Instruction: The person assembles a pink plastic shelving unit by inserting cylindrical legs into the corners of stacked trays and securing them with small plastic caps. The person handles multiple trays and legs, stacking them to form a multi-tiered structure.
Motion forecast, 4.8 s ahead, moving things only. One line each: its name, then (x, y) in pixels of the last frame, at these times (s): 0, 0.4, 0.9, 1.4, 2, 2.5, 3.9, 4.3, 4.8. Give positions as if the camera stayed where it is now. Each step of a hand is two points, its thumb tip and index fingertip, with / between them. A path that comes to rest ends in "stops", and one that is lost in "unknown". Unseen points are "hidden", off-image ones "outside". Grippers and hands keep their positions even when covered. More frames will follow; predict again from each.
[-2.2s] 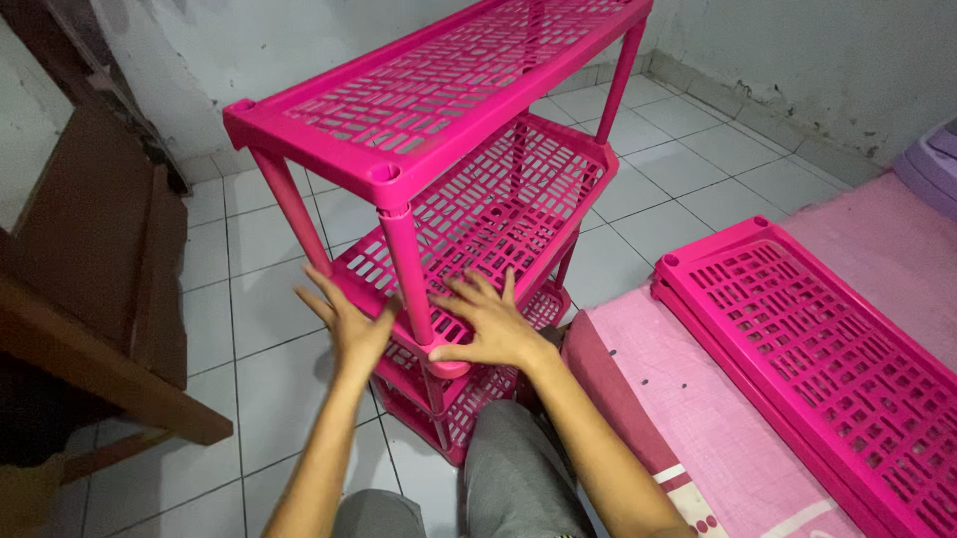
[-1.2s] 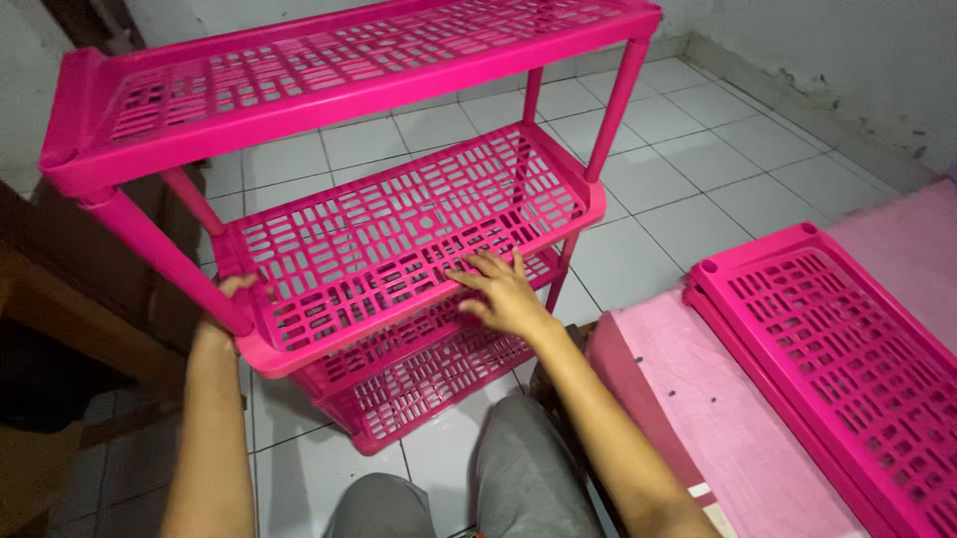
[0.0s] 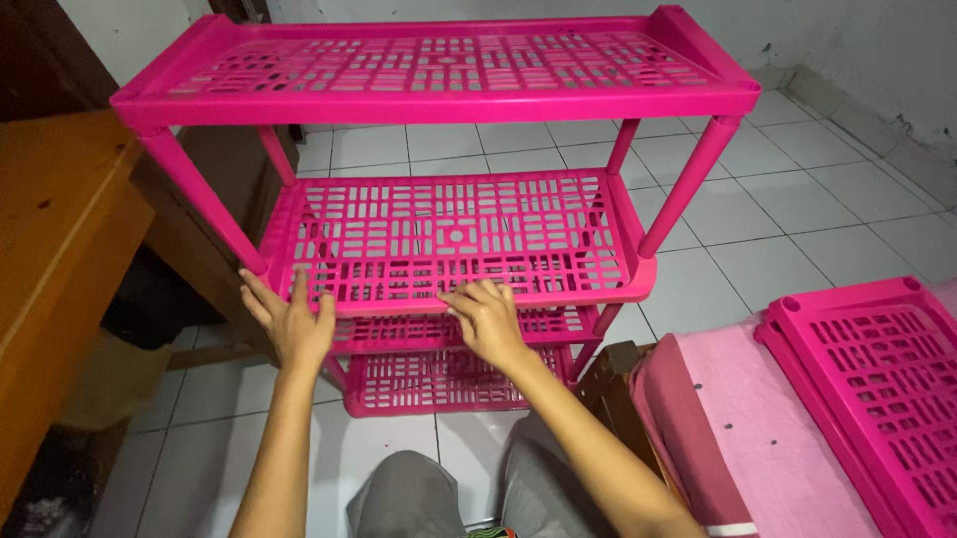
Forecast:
pink plastic shelving unit: (453, 227) (452, 234) (446, 171) (427, 197) (572, 238) stops
pink cylindrical leg: hidden hidden hidden hidden outside outside outside outside (188, 209)
pink cylindrical leg: hidden hidden hidden hidden outside outside outside outside (45, 312)
left hand: (327, 295)/(300, 267) (331, 300)/(305, 272) (339, 299)/(308, 273) (382, 350)/(350, 324) (199, 490)/(183, 465) outside outside outside (206, 395)/(202, 385)
right hand: (454, 311)/(442, 295) (454, 314)/(443, 297) (458, 303)/(444, 287) (462, 337)/(434, 302) (332, 424)/(284, 396) outside outside outside (212, 300)/(243, 260)

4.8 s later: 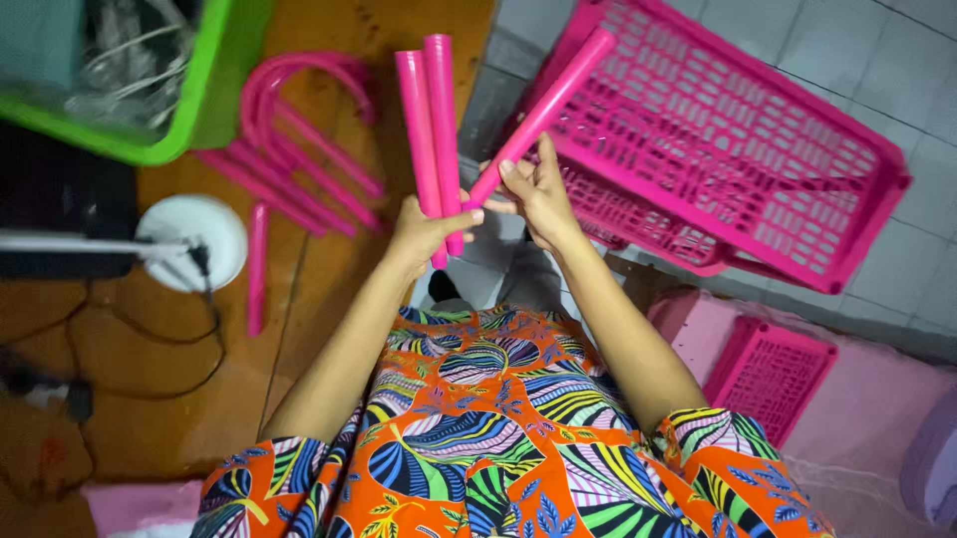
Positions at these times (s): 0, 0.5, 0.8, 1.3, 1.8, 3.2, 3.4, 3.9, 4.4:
pink cylindrical leg: (538, 118) (726, 83) (735, 65) (727, 17) (749, 2) (668, 47) (677, 42) (675, 39) outside
pink cylindrical leg: (444, 145) (557, 65) (537, 16) (555, 78) (565, 74) (578, 61) (574, 60) (564, 58) (549, 48)
pink cylindrical leg: (422, 158) (548, 68) (529, 19) (547, 74) (558, 76) (574, 63) (567, 64) (556, 65) (545, 60)
left hand: (476, 216)/(464, 197) (564, 133)/(549, 127) (531, 87)/(514, 78) (537, 118)/(532, 119) (549, 119)/(541, 118) (563, 123)/(556, 112) (560, 122)/(553, 111) (556, 117)/(545, 111) (540, 105)/(532, 101)
right hand: (502, 161)/(518, 126) (623, 123)/(630, 109) (638, 89)/(647, 77) (610, 72)/(626, 49) (618, 86)/(628, 58) (602, 110)/(596, 87) (598, 107)/(601, 82) (595, 107)/(600, 80) (588, 128)/(586, 108)

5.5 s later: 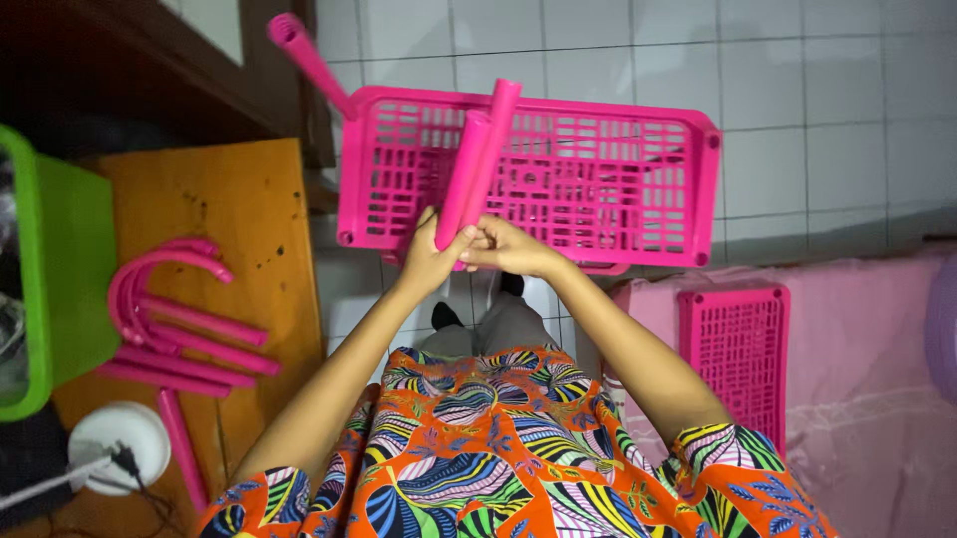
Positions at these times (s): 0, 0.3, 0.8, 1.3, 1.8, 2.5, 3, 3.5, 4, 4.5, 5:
pink cylindrical leg: (486, 169) (646, 152) (743, 134) (766, 163) (773, 160) (703, 161) (711, 156) (705, 157) (697, 162) (731, 156) (731, 156)
pink cylindrical leg: (461, 179) (474, 143) (510, 129) (563, 103) (557, 104) (555, 109) (555, 113) (555, 114) (553, 110) (561, 119) (517, 194)
left hand: (471, 228)/(467, 212) (485, 197)/(470, 186) (507, 168)/(496, 122) (565, 183)/(557, 141) (568, 186)/(561, 139) (570, 189)/(560, 139) (572, 191)/(563, 139) (573, 193)/(563, 143) (571, 190)/(560, 140) (540, 167)/(528, 153) (459, 245)/(470, 235)
right hand: (461, 257)/(447, 235) (559, 205)/(560, 185) (631, 164)/(647, 152) (657, 169)/(670, 157) (641, 182)/(654, 168) (632, 186)/(646, 170) (628, 193)/(644, 174) (626, 189)/(641, 186) (624, 188)/(641, 185) (637, 197)/(660, 202) (475, 229)/(469, 224)

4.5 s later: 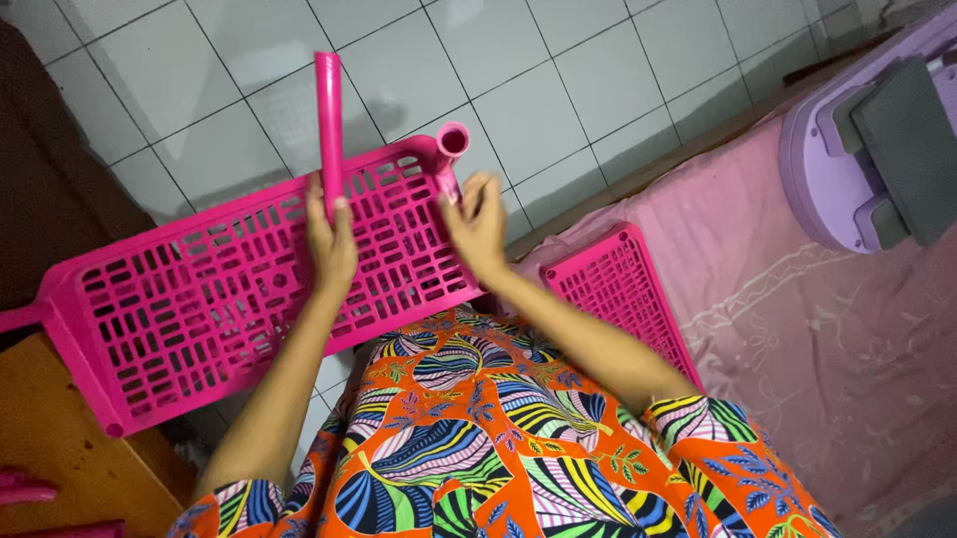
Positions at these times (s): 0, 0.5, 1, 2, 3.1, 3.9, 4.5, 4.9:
pink cylindrical leg: (330, 134) (290, 260) (190, 347) (100, 433) (86, 470) (87, 468) (22, 473) (22, 473)
left hand: (328, 197)/(317, 181) (274, 315)/(287, 296) (159, 387)/(149, 379) (217, 406)/(192, 384) (225, 394)/(213, 372) (237, 383)/(221, 366) (186, 405)/(151, 397) outside
right hand: (442, 193)/(466, 190) (276, 297)/(275, 289) (205, 367)/(201, 338) (177, 420)/(171, 393) (182, 422)/(166, 396) (196, 418)/(183, 399) (172, 410)/(181, 385) (147, 513)/(130, 504)

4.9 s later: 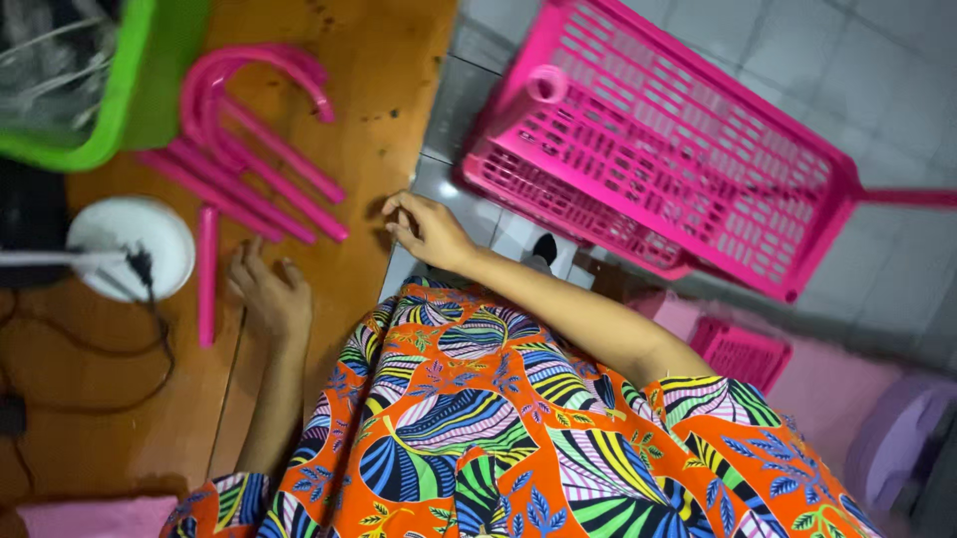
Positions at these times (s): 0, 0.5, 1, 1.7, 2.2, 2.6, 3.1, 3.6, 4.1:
pink cylindrical leg: (206, 276) (177, 297) (178, 277) (554, 254) (741, 341) (789, 337) (762, 342) (782, 330) (787, 330)
left hand: (288, 262)/(254, 240) (225, 290)/(171, 274) (218, 294)/(183, 280) (481, 267)/(488, 234) (633, 300)/(651, 275) (679, 306)/(701, 264) (648, 295)/(686, 272) (653, 297)/(690, 274) (656, 300)/(691, 276)
right hand: (392, 230)/(390, 213) (311, 278)/(302, 268) (317, 272)/(306, 245) (562, 252)/(566, 232) (656, 309)/(669, 290) (722, 292)/(731, 289) (705, 297)/(722, 295) stops

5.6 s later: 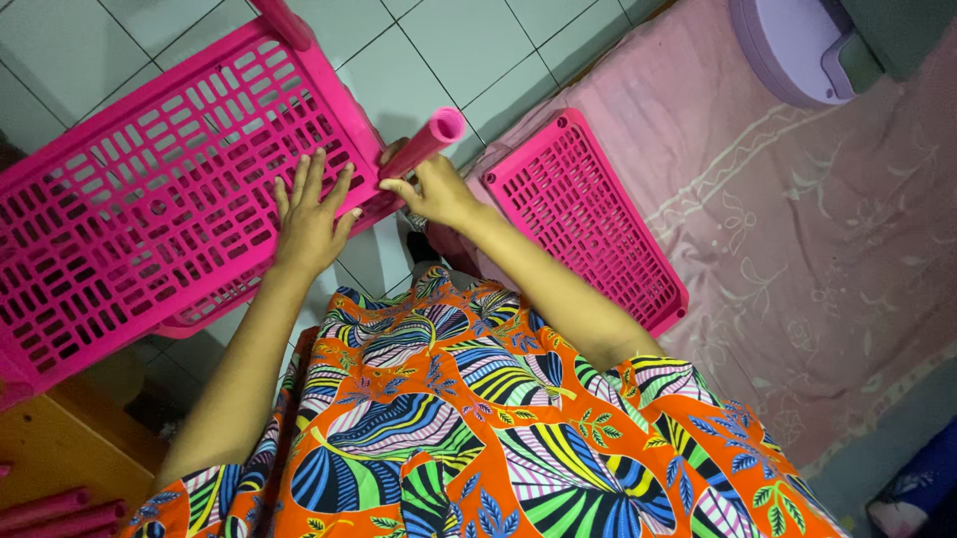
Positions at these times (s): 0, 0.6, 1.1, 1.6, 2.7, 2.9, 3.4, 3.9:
pink cylindrical leg: (420, 149) (372, 178) (369, 171) (372, 185) (380, 183) (380, 177) (386, 168) (343, 105)
left hand: (360, 215)/(351, 165) (361, 214)/(354, 171) (357, 213)/(352, 172) (355, 213)/(348, 164) (353, 214)/(345, 166) (353, 214)/(347, 168) (355, 215)/(346, 166) (375, 264)/(393, 244)
right hand: (385, 187)/(391, 170) (380, 190)/(375, 162) (376, 193)/(370, 161) (378, 190)/(378, 166) (394, 192)/(368, 172) (387, 188)/(364, 166) (384, 198)/(376, 164) (508, 249)/(534, 221)

